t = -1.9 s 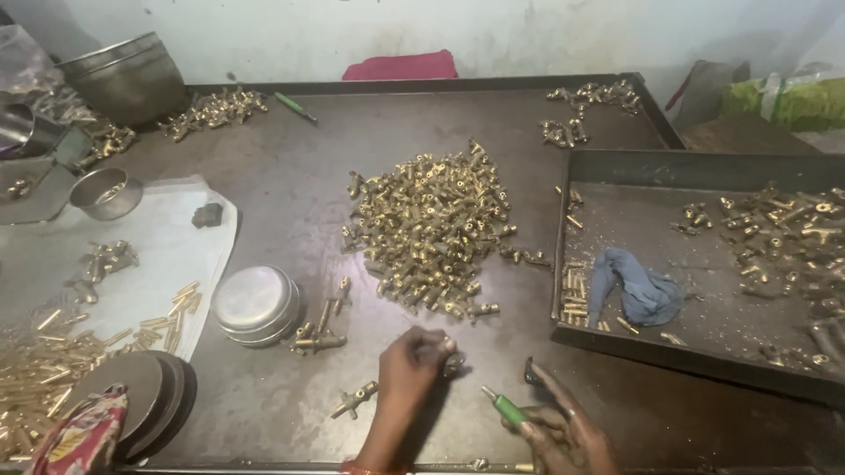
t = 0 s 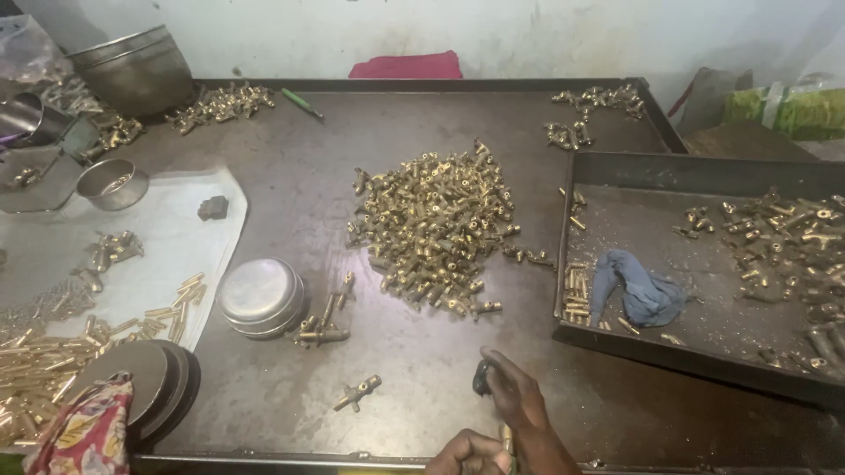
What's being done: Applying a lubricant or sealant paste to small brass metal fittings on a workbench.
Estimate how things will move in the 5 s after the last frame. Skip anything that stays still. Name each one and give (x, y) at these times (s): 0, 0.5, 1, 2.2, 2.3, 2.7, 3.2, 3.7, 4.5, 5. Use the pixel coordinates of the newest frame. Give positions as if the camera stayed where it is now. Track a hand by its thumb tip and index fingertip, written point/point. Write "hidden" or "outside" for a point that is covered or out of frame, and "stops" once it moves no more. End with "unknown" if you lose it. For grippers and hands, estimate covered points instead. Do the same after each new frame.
green-handled tool: hidden hidden hidden (457, 425) (461, 430) (477, 431) (480, 428) (483, 421) (480, 420) (475, 429)
brass valve fitting: hidden hidden hidden (426, 390) (423, 391) (441, 401) (393, 365) (446, 400) (433, 392) (431, 407)
right hand: (497, 391)/(487, 356) (485, 428)/(472, 391) (500, 420)/(492, 367) (479, 437)/(484, 376) (481, 434)/(484, 378) (492, 426)/(485, 373) (502, 433)/(497, 380) (496, 427)/(501, 367) (489, 432)/(502, 360) (478, 433)/(489, 358)

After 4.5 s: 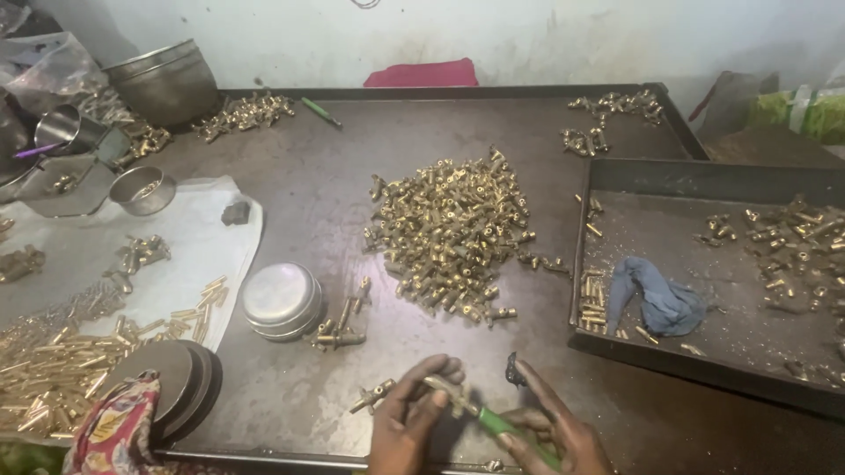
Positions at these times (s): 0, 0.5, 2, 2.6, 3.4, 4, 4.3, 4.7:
green-handled tool: (496, 424) (492, 432) (524, 435) (534, 424) (560, 415) (565, 414) (570, 416) (520, 427)
brass valve fitting: hidden hidden hidden (455, 329) hidden hidden hidden (466, 403)
left hand: (440, 394)/(437, 362) (439, 406)/(434, 380) (476, 328)/(485, 308) (463, 336)/(463, 313) (485, 321)/(489, 325) (486, 377)/(490, 377) (485, 380)/(475, 383) (454, 409)/(467, 396)
right hand: (505, 435)/(519, 364) (495, 436)/(506, 362) (531, 439)/(548, 380) (541, 428)/(557, 373) (569, 421)/(591, 369) (576, 426)/(599, 368) (578, 424)/(602, 370) (529, 436)/(545, 376)

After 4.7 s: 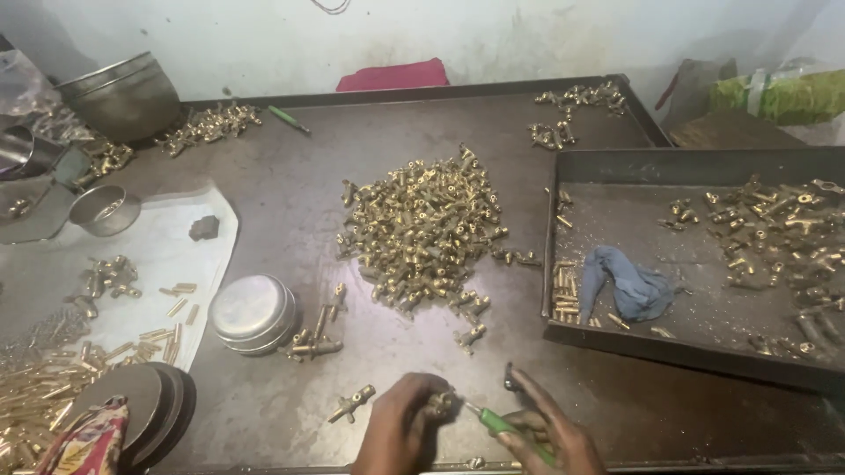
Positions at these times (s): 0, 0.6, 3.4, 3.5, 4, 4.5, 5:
green-handled tool: (498, 424) (478, 432) hidden (455, 430) (453, 440) (448, 432) (460, 419)
brass valve fitting: (441, 404) (449, 413) hidden (418, 433) (395, 410) (426, 414) (432, 400)
left hand: (430, 410)/(442, 397) (444, 417)/(438, 378) unknown
right hand: (507, 431)/(520, 371) (491, 438)/(495, 372) (477, 417)/(471, 356) (473, 437)/(476, 376) (475, 452)/(478, 382) (456, 449)/(471, 367) (477, 426)/(485, 361)

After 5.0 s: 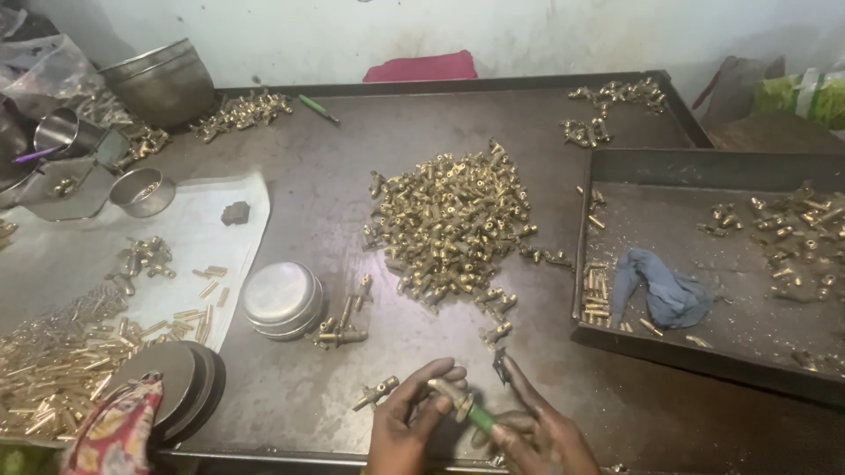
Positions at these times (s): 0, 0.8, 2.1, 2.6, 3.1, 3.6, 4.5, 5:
green-handled tool: (482, 418) (491, 432) (511, 432) (523, 422) (561, 425) (551, 410) (537, 397) (518, 406)
brass valve fitting: (454, 397) (423, 388) (468, 410) (404, 381) hidden hidden hidden hidden
brass valve fitting: (496, 334) (496, 334) (496, 334) (496, 334) (496, 334) (496, 334) (491, 372) (476, 383)
left hand: (447, 400)/(444, 365) (417, 390)/(409, 358) (463, 411)/(462, 382) (390, 379)/(396, 357) (301, 288)/(301, 275) (497, 340)/(496, 340) (495, 369)/(483, 353) (486, 381)/(473, 362)
right hand: (499, 426)/(509, 361) (503, 435)/(517, 366) (509, 439)/(526, 361) (527, 431)/(537, 358) (563, 427)/(584, 367) (558, 418)/(579, 357) (533, 413)/(547, 344) (527, 418)/(518, 358)

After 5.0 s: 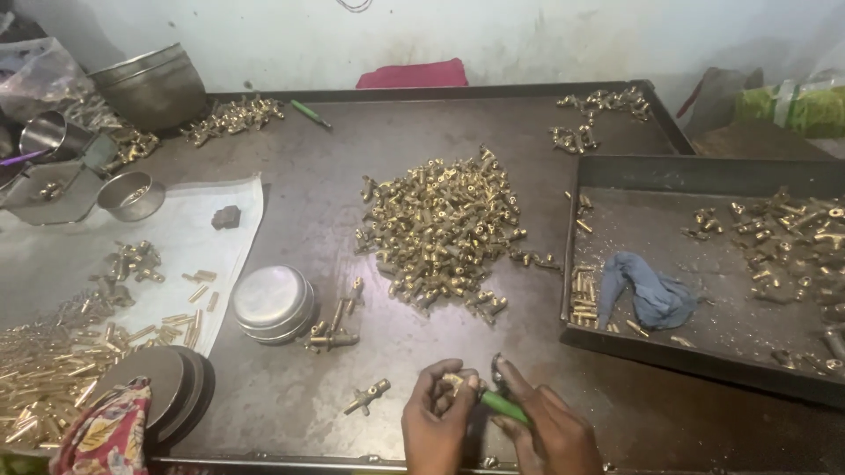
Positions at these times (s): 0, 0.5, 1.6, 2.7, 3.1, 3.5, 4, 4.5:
green-handled tool: (502, 405) (506, 419) (511, 449) (471, 429) (455, 460) (465, 443) (473, 443) (480, 446)
brass valve fitting: (461, 384) hidden hidden (426, 428) (409, 413) (435, 407) (443, 413) (397, 385)
right hand: (510, 417)/(502, 359) (520, 422)/(527, 365) (501, 403)/(499, 362) (495, 452)/(509, 383) (489, 468)/(491, 403) (484, 446)/(492, 379) (498, 446)/(486, 395) (504, 448)/(504, 386)

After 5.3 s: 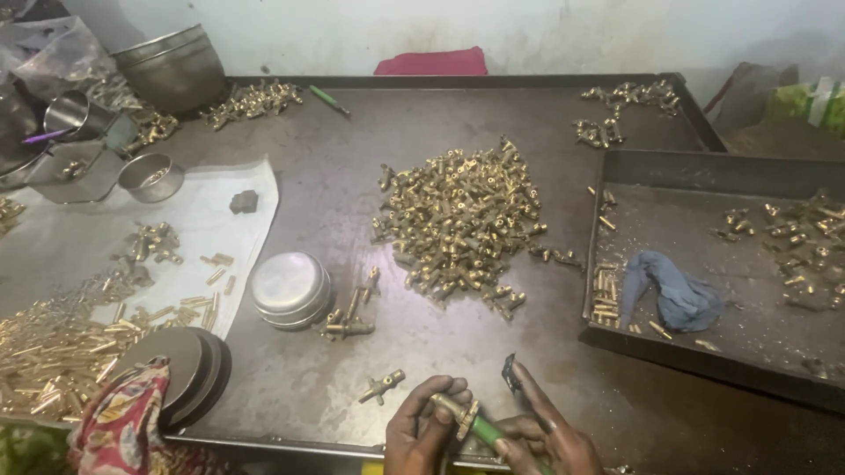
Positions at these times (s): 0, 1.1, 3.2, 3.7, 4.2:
green-handled tool: (488, 434) (537, 425) hidden hidden hidden
left hand: (444, 406)/(446, 382) (458, 314)/(455, 306) unknown
right hand: (501, 437)/(517, 365) (547, 430)/(569, 369) (520, 408)/(519, 361) (503, 442)/(494, 391) (528, 418)/(519, 366)

